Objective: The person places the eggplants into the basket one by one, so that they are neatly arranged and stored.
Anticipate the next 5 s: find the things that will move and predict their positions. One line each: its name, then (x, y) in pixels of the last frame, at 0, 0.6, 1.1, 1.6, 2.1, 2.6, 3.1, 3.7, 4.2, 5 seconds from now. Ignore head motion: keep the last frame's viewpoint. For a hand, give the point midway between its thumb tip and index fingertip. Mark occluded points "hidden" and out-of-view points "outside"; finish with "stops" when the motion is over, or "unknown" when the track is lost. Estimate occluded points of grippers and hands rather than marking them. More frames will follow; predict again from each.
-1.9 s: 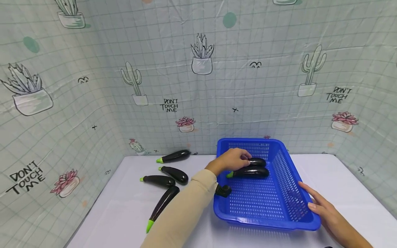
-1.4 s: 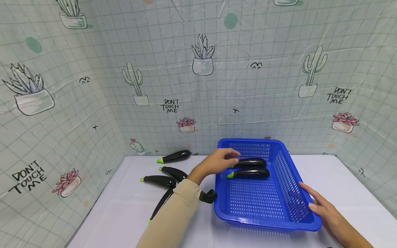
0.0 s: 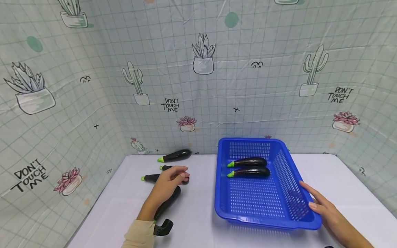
left hand: (189, 171) (181, 173) (172, 175) (167, 178) (166, 184) (167, 187) (168, 190) (171, 194) (173, 196) (173, 189)

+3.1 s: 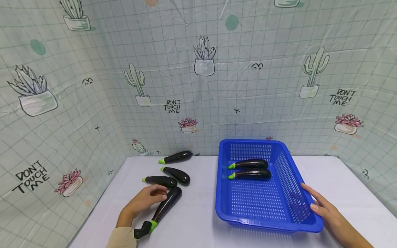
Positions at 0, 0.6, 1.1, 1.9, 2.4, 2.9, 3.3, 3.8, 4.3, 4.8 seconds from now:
long dark purple eggplant with green stem: (167, 205) (167, 205) (167, 205) (169, 200) (169, 195) (171, 189) (169, 186) (172, 184) (176, 181) (177, 177)
left hand: (169, 192) (172, 195) (174, 198) (174, 191) (175, 186) (175, 182) (171, 179) (173, 180) (176, 180) (177, 178)

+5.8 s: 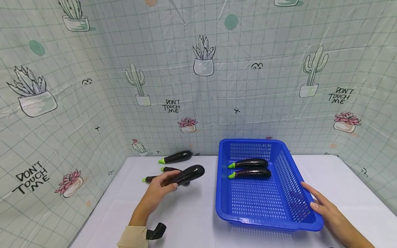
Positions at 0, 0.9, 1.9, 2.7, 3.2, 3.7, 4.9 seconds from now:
long dark purple eggplant with green stem: (184, 176) (203, 179) (216, 169) (223, 166) (231, 164) (233, 158) (243, 159)
left hand: (181, 177) (199, 180) (212, 169) (218, 165) (224, 164) (227, 158) (235, 158)

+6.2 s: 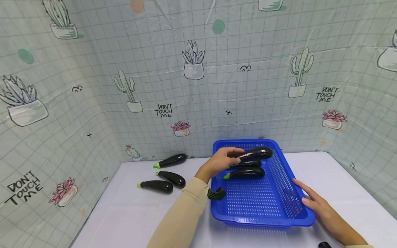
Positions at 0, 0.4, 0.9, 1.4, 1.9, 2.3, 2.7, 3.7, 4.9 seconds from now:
long dark purple eggplant with green stem: (251, 154) (253, 161) (253, 170) (250, 171) (247, 175) (247, 176) (246, 178) stops
left hand: (244, 155) (245, 160) (246, 166) (245, 168) (244, 172) (242, 172) (239, 173) (237, 175) (226, 166)

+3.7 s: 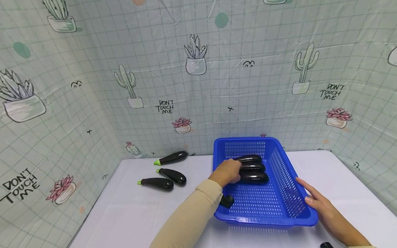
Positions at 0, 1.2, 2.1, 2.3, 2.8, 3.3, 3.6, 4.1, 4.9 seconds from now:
left hand: (238, 174) (228, 164) (202, 170) (199, 170) (181, 166) (172, 167) (170, 168) (167, 169) (164, 172)

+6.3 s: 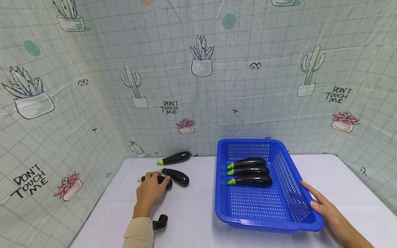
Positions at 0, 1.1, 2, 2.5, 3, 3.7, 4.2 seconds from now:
short dark eggplant with green stem: (159, 180) (158, 176) (157, 172) (158, 168) (163, 169) stops
left hand: (167, 175) (165, 173) (162, 170) (161, 166) (165, 167) (166, 163) (167, 164)

